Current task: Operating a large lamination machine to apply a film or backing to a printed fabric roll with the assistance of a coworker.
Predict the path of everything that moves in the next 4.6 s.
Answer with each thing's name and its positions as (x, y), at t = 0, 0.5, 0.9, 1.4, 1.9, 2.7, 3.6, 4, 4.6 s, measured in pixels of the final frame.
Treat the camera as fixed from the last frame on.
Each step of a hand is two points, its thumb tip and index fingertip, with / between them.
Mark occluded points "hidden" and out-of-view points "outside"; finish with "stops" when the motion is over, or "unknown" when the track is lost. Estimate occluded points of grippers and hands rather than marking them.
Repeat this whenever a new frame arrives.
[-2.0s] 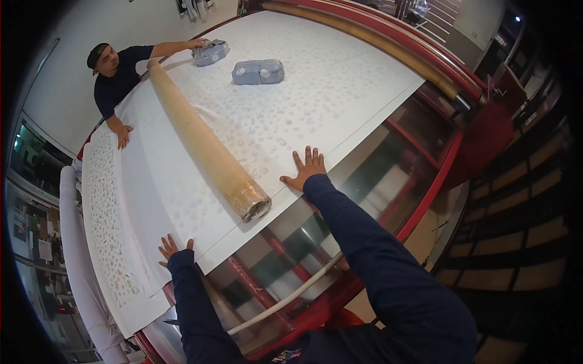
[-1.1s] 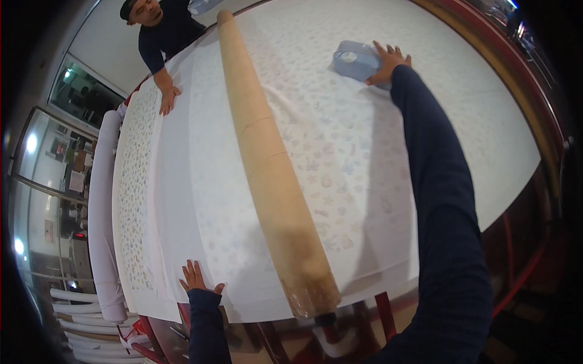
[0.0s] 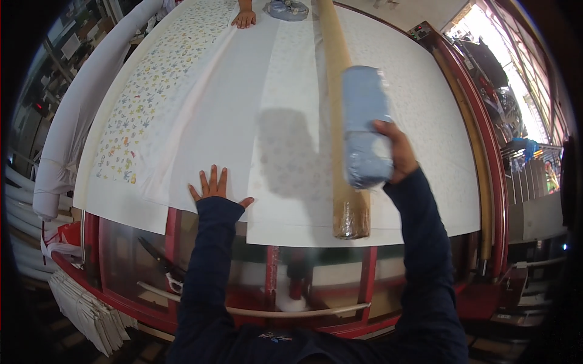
blue-gray plastic-wrapped rectangular weight: (367, 126) (301, 111) (289, 112) (295, 119) stops
left hand: (252, 203)/(223, 169) (252, 204)/(221, 171) (246, 200)/(218, 169) (240, 135)/(224, 120) (218, 130)/(205, 116) (369, 232)/(370, 210) (363, 243)/(366, 220) (368, 242)/(371, 222) (296, 166)/(296, 156)
right hand: (375, 124)/(364, 116) (286, 119)/(321, 105) (278, 121)/(309, 106) (256, 211)/(279, 182) (329, 254)/(335, 233) (450, 216)/(457, 212) (461, 210)/(469, 211) (436, 207)/(448, 202) (400, 212)/(414, 198)

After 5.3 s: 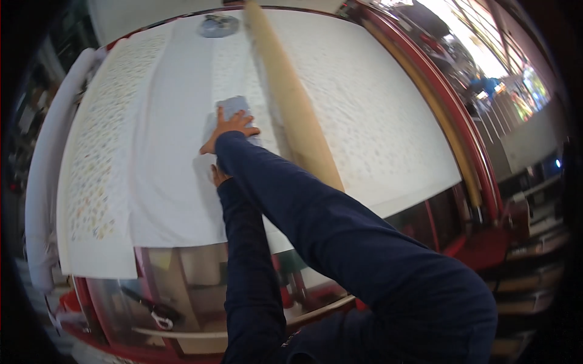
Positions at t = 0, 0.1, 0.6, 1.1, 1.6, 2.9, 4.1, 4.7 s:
blue-gray plastic-wrapped rectangular weight: (235, 120) (238, 116) (248, 169) (302, 282) (299, 288) hidden (298, 230) (271, 106)
left hand: (246, 170)/(235, 162) (248, 169)/(233, 159) (250, 187)/(226, 169) unknown
right hand: (207, 149)/(230, 102) (217, 145)/(242, 99) (242, 168)/(256, 140) (324, 301)/(292, 270) (245, 226)/(243, 194) (228, 251)/(219, 224) (315, 256)/(306, 198) (258, 110)/(280, 80)

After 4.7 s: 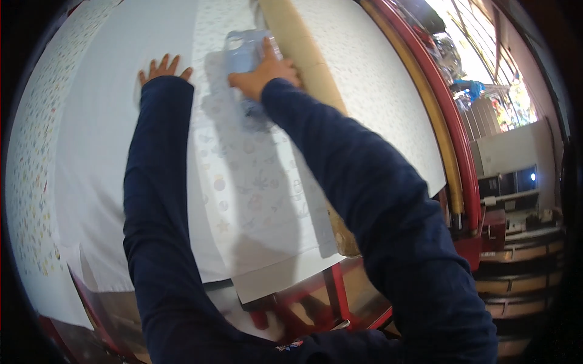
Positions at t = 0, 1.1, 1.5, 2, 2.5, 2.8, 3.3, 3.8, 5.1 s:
blue-gray plastic-wrapped rectangular weight: (252, 76) (266, 88) stops
left hand: (186, 72)/(176, 56) (167, 297)/(148, 287) (298, 339)/(298, 332) (287, 341)/(279, 334) (270, 338)/(253, 333) (282, 354)/(268, 353) outside outside (271, 357)/(263, 353)

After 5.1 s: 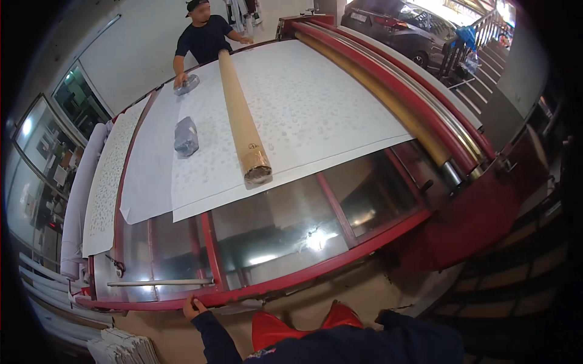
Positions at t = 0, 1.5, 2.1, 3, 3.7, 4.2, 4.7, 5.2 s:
blue-gray plastic-wrapped rectangular weight: (186, 136) (186, 136) (186, 136) (195, 128) (202, 117) (208, 109) stops
left hand: (195, 300)/(192, 295) (179, 197)/(176, 186) (192, 142)/(190, 135) (194, 141)/(192, 132) (190, 138)/(188, 130) (194, 137)/(191, 129) (178, 154)/(173, 146) (148, 181)/(139, 170)
right hand: (371, 311)/(376, 300) (184, 202)/(180, 187) (173, 210)/(174, 201) (195, 122)/(200, 114) (191, 117)/(203, 107) (177, 203)/(177, 186) (178, 207)/(179, 189) unknown

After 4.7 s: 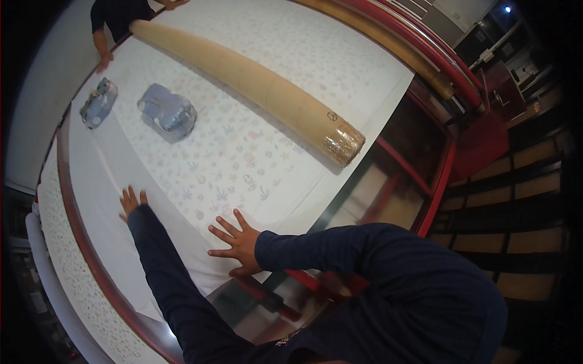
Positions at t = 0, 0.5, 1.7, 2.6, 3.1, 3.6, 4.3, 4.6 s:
left hand: (132, 200)/(118, 194) (127, 266)/(105, 264) (228, 246)/(187, 227) (229, 259)/(182, 230) (232, 257)/(182, 228) (228, 254)/(182, 225) (227, 254)/(181, 226) unknown

